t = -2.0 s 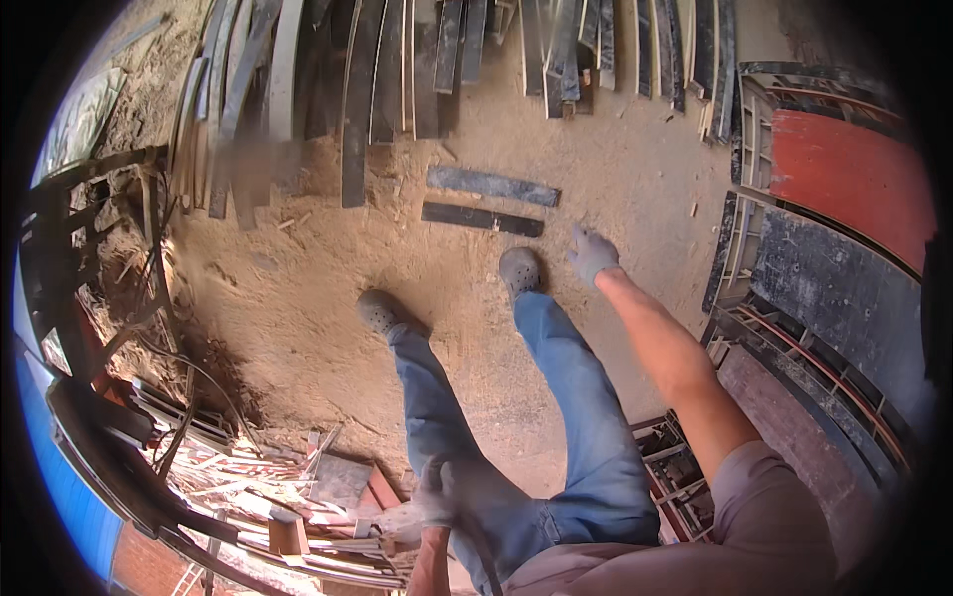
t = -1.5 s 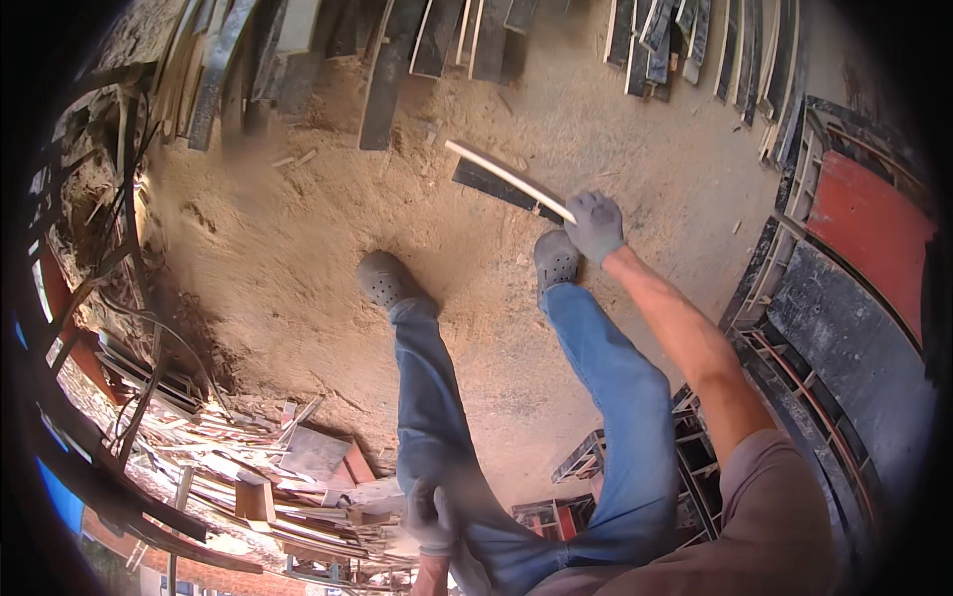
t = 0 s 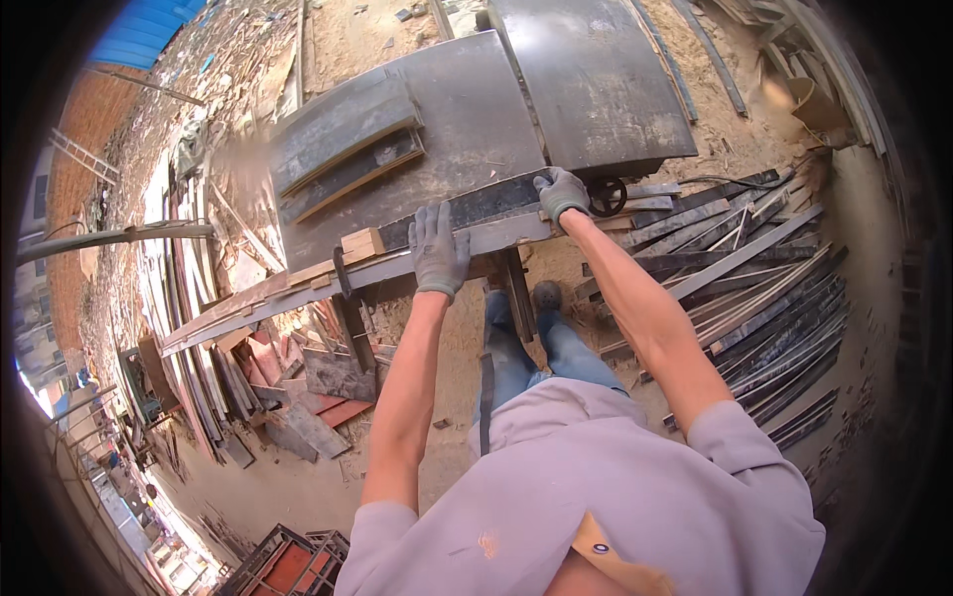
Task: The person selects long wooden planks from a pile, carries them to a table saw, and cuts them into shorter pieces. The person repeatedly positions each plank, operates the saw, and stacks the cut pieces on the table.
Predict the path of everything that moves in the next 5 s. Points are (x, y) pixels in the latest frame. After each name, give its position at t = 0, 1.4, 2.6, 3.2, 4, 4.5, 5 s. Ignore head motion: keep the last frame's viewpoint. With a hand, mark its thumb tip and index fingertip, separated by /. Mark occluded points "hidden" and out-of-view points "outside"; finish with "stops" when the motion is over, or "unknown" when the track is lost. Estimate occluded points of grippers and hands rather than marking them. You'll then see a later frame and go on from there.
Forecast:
short grey plank: (474, 207) (439, 142) (671, 283) (671, 283) (641, 247) (605, 243) (605, 243)
long dark plank: hidden hidden hidden hidden (667, 216) (663, 219) (691, 227)
left hand: (463, 232)/(444, 203) (432, 150)/(430, 137) (571, 370)/(581, 352) (649, 311)/(671, 286) unknown
right hand: (534, 179)/(546, 174) (610, 429)/(606, 430) (553, 499)/(549, 497) (603, 451)/(606, 449) (627, 284)/(640, 282) (632, 226)/(622, 239) (646, 231)/(650, 236)

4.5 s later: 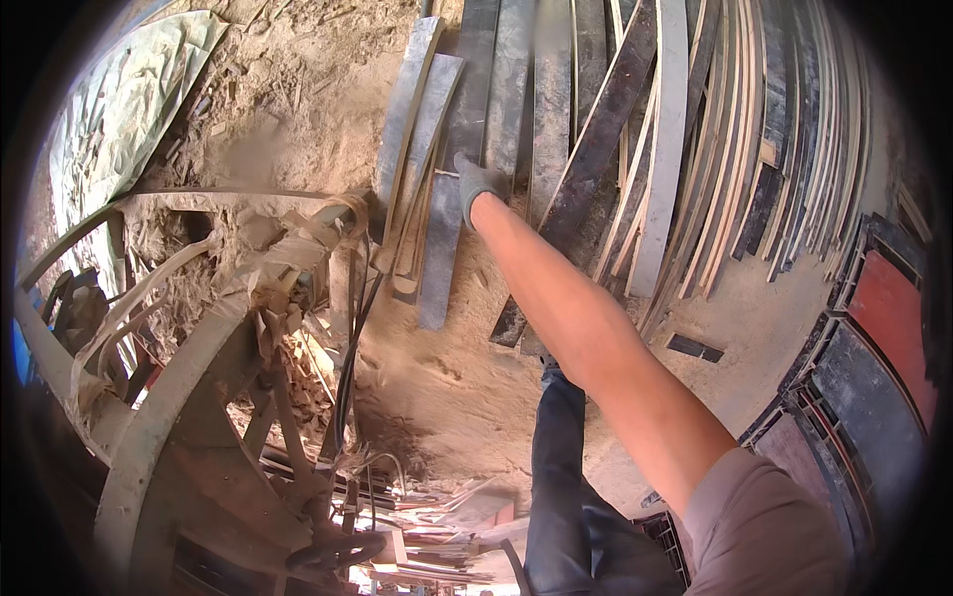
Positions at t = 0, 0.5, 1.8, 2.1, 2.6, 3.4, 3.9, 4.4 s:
long dark plank: (474, 82) (518, 43) hidden hidden outside outside (246, 551) outside
right hand: (458, 155)/(478, 178) (469, 166)/(490, 154) outside outside unknown

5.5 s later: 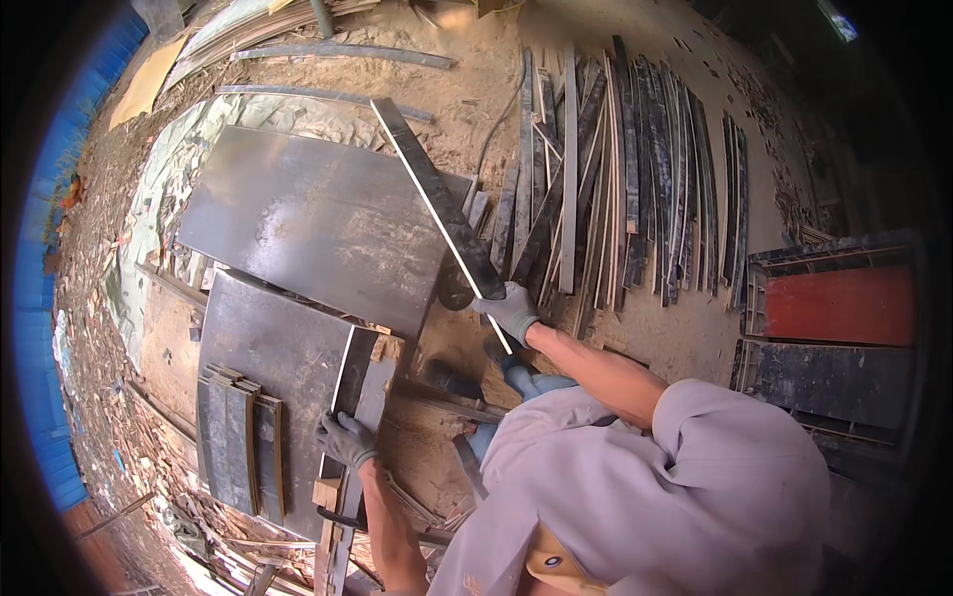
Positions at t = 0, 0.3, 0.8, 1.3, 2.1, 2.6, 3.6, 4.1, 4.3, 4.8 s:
long dark plank: (442, 213) (473, 166) hidden hidden hidden hidden hidden hidden hidden hidden
short black plank piece: (347, 390) (350, 388) (309, 409) hidden hidden hidden hidden hidden hidden hidden
bundle of short dark planks: (268, 456) (268, 456) (268, 456) (291, 458) (308, 417) (301, 420) (293, 348) (296, 288) (300, 288) (250, 330)
left hand: (340, 416)/(326, 414) (342, 406)/(334, 405) (298, 414)/(294, 413) (289, 507)/(288, 524) (300, 463)/(293, 466) (298, 438)/(297, 433) (280, 325)/(262, 327) (303, 272)/(280, 261) (299, 271)/(284, 261) (215, 303)/(223, 312)
right hand: (472, 304)/(481, 297) (487, 227)/(504, 186) (338, 354)/(302, 353) (301, 403)/(296, 369) (330, 368)/(308, 336) (326, 366)/(307, 367) (419, 356)/(388, 323) (415, 325)/(393, 293) (411, 326)/(392, 294) (329, 270)/(361, 286)

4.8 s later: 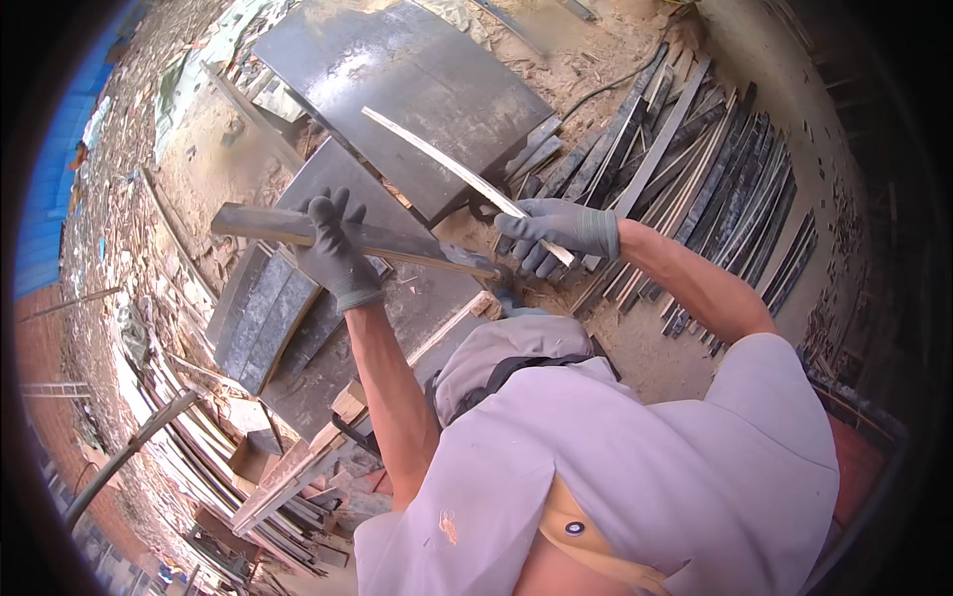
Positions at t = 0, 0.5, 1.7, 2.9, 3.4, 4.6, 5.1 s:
bundle of short dark planks: (357, 241) (521, 236) (452, 230) (419, 162) (411, 154) (434, 177) (419, 159)
left hand: (323, 195)/(314, 194) (555, 233)/(505, 184) (465, 198)/(457, 183) (400, 150)/(415, 160) (391, 137)/(406, 147) (403, 155)/(413, 158) (390, 138)/(404, 146)
right hand: (497, 223)/(509, 245) (605, 121)/(547, 207) (529, 339)/(534, 273) (479, 203)/(491, 164) (476, 188)/(483, 153) (499, 227)/(504, 157) (492, 202)/(499, 165)

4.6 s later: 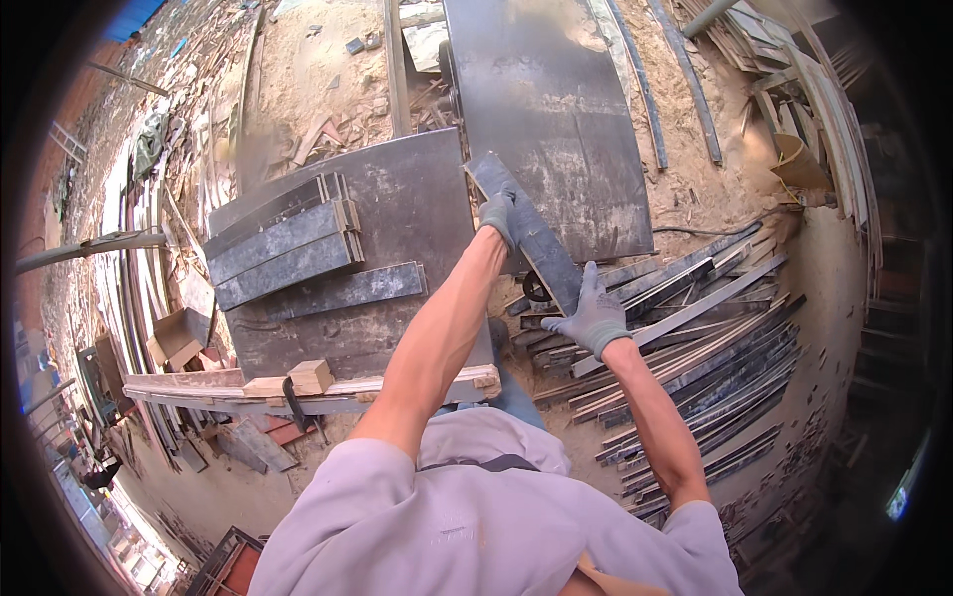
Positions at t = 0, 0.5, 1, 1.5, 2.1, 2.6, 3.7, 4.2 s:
bundle of short dark planks: (527, 234) (528, 212) (496, 198) (437, 311) (297, 335) (296, 344) stops
bundle of short mottled grey planks: (350, 291) (350, 291) (350, 291) (350, 291) (336, 299) (373, 322) (512, 294) (528, 250)
left hand: (508, 186)/(513, 194) (510, 166)/(515, 180) (473, 147)/(478, 161) (445, 310)/(447, 313) (282, 335)/(285, 334) (380, 302)/(377, 279) (530, 263)/(533, 250) (517, 213)/(521, 232)
right hand: (552, 320)/(597, 263) (562, 297)/(589, 268) (534, 276)/(558, 245) (523, 358)/(518, 317) (422, 304)/(415, 265) (496, 399)/(490, 350) (542, 398)/(571, 340) (560, 333)/(583, 304)

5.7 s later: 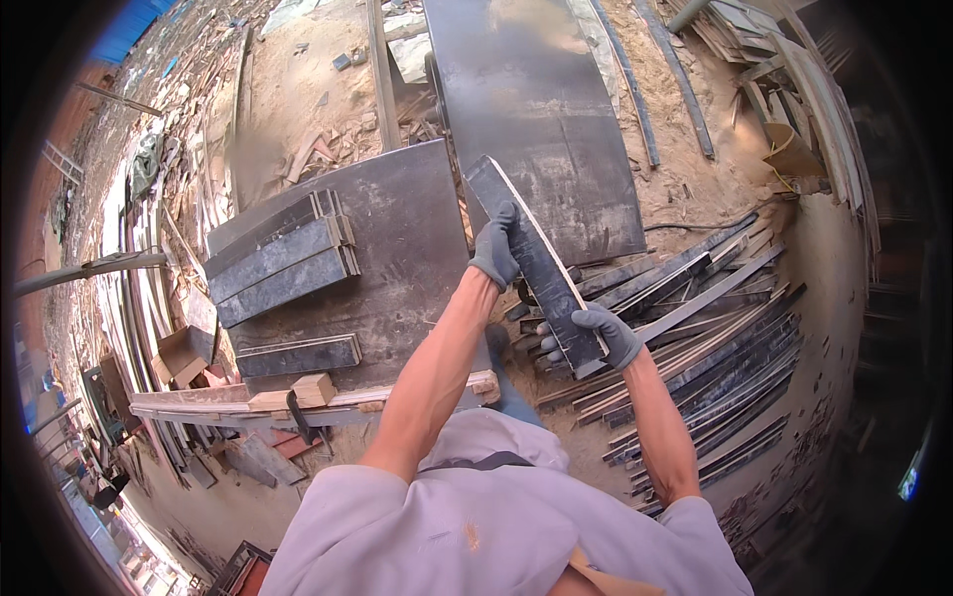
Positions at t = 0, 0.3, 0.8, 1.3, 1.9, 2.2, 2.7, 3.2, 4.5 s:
bundle of short mottled grey planks: (538, 261) (519, 236) (518, 217) (520, 209) (308, 349) (309, 346) (311, 349) hidden (337, 431)
stack of short blue-grey planks: (283, 288) (283, 288) (283, 288) (283, 288) (283, 288) (283, 288) (282, 290) hidden (502, 338)
left hand: (504, 200)/(523, 210) (502, 195)/(507, 210) (498, 178)/(507, 189) (510, 168)/(511, 186) (289, 324)/(277, 368) (283, 328)/(273, 384) (280, 329)/(267, 382) (325, 251)/(320, 247) (499, 291)/(481, 235)
right hand: (577, 316)/(547, 313) (554, 319)/(585, 275) (559, 299)/(585, 269) (549, 295)/(578, 268) (379, 359)/(363, 328) (324, 339)/(299, 299) (341, 266)/(334, 251) (359, 335)/(349, 305) (514, 454)/(525, 392)

